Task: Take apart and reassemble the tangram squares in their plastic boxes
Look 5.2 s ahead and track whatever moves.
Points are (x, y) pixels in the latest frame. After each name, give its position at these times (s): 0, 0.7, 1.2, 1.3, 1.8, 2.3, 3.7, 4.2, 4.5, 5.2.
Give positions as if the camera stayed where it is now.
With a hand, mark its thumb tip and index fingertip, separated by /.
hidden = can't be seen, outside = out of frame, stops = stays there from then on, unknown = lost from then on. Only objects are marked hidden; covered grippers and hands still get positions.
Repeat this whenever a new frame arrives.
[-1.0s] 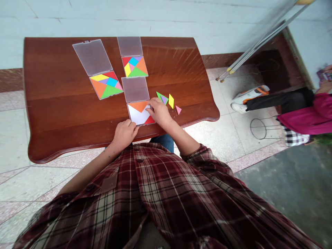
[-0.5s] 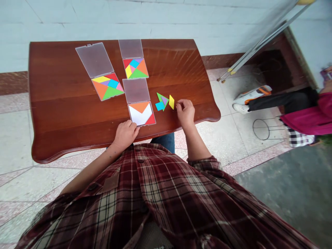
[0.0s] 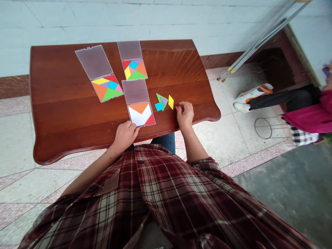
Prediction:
large green triangle tangram piece: (160, 100) (160, 100) (160, 100) (160, 100) (160, 100) (160, 100) (161, 101) (164, 103) (166, 103) (136, 116)
left hand: (138, 128)/(134, 131) (138, 128)/(134, 131) (134, 124)/(132, 125) (133, 120)/(131, 119) (134, 111)/(133, 113) (130, 118)/(130, 117) (130, 122)/(131, 121) stops
right hand: (180, 107)/(178, 106) (179, 109)/(174, 108) (151, 128)/(150, 124) (151, 129)/(150, 125) (151, 128)/(149, 125) (166, 112)/(164, 110) (160, 105)/(163, 98) (162, 102)/(164, 95) (169, 103)/(167, 97) (139, 113)/(137, 111)

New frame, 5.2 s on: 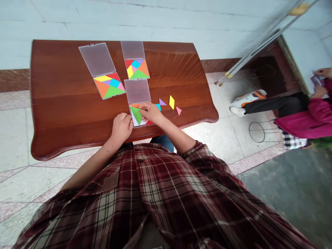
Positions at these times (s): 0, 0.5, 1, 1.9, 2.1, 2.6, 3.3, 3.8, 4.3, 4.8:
yellow parallelogram tangram piece: (172, 102) (172, 102) (172, 102) (172, 102) (172, 102) (172, 102) (173, 100) (171, 98) (172, 99) (153, 108)
right hand: (139, 112)/(138, 109) (146, 112)/(142, 112) (138, 120)/(137, 116) (138, 120)/(135, 115) (146, 114)/(142, 108) (178, 107)/(176, 104) (171, 102)/(173, 100) (170, 104)/(172, 100) (172, 103)/(172, 100) (153, 109)/(155, 106)

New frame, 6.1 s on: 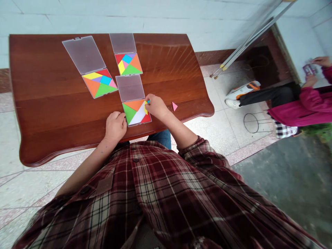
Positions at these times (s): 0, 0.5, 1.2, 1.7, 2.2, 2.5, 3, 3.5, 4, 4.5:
blue square tangram piece: (149, 102) (149, 102) (149, 102) (149, 102) (149, 102) (151, 104) (153, 105) (137, 119) stops
right hand: (149, 105)/(145, 102) (144, 105)/(139, 104) (144, 109)/(143, 105) (145, 108)/(144, 104) (169, 103)/(168, 101) (154, 107)/(149, 103) (154, 109)/(152, 103) (144, 119)/(136, 118) (146, 108)/(141, 108) (156, 102)/(150, 102)

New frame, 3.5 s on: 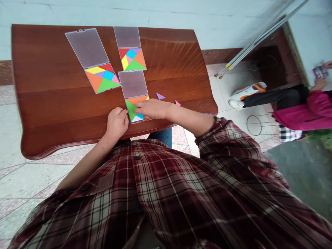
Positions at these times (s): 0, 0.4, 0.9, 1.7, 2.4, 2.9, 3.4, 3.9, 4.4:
small pink triangle tangram piece: (177, 103) hidden hidden (178, 111) (177, 109) (177, 110) (170, 109) (165, 107) (163, 108)
right hand: (146, 116)/(139, 115) (149, 105)/(143, 105) (159, 100)/(153, 99) (177, 105)/(178, 104) (177, 114)/(177, 110) (175, 114)/(178, 112) (166, 108)/(170, 110) (163, 106)/(166, 107) (162, 106)/(164, 107)

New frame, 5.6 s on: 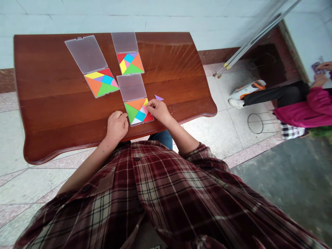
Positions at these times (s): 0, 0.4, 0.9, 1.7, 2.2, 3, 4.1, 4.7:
small purple triangle tangram piece: (158, 98) (158, 98) (158, 98) (158, 98) (156, 98) (152, 102) (136, 121) (136, 120)
right hand: (147, 108)/(148, 109) (147, 107)/(145, 108) (148, 106)/(146, 106) (143, 110)/(141, 110) (160, 98)/(157, 95) (152, 104)/(150, 104) (140, 121)/(140, 120) (138, 122)/(141, 119)

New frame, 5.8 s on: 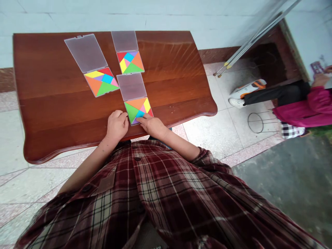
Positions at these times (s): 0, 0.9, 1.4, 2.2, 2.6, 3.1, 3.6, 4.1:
left hand: (126, 118)/(128, 118) (130, 119)/(126, 117) (128, 121)/(125, 117) (129, 120)/(127, 116) (125, 121)/(128, 116) (127, 120)/(129, 117) (137, 126)/(130, 111) (136, 125)/(130, 113)
right hand: (141, 124)/(136, 120) (162, 114)/(158, 114) (158, 118)/(154, 118) (158, 117)/(154, 117) stops

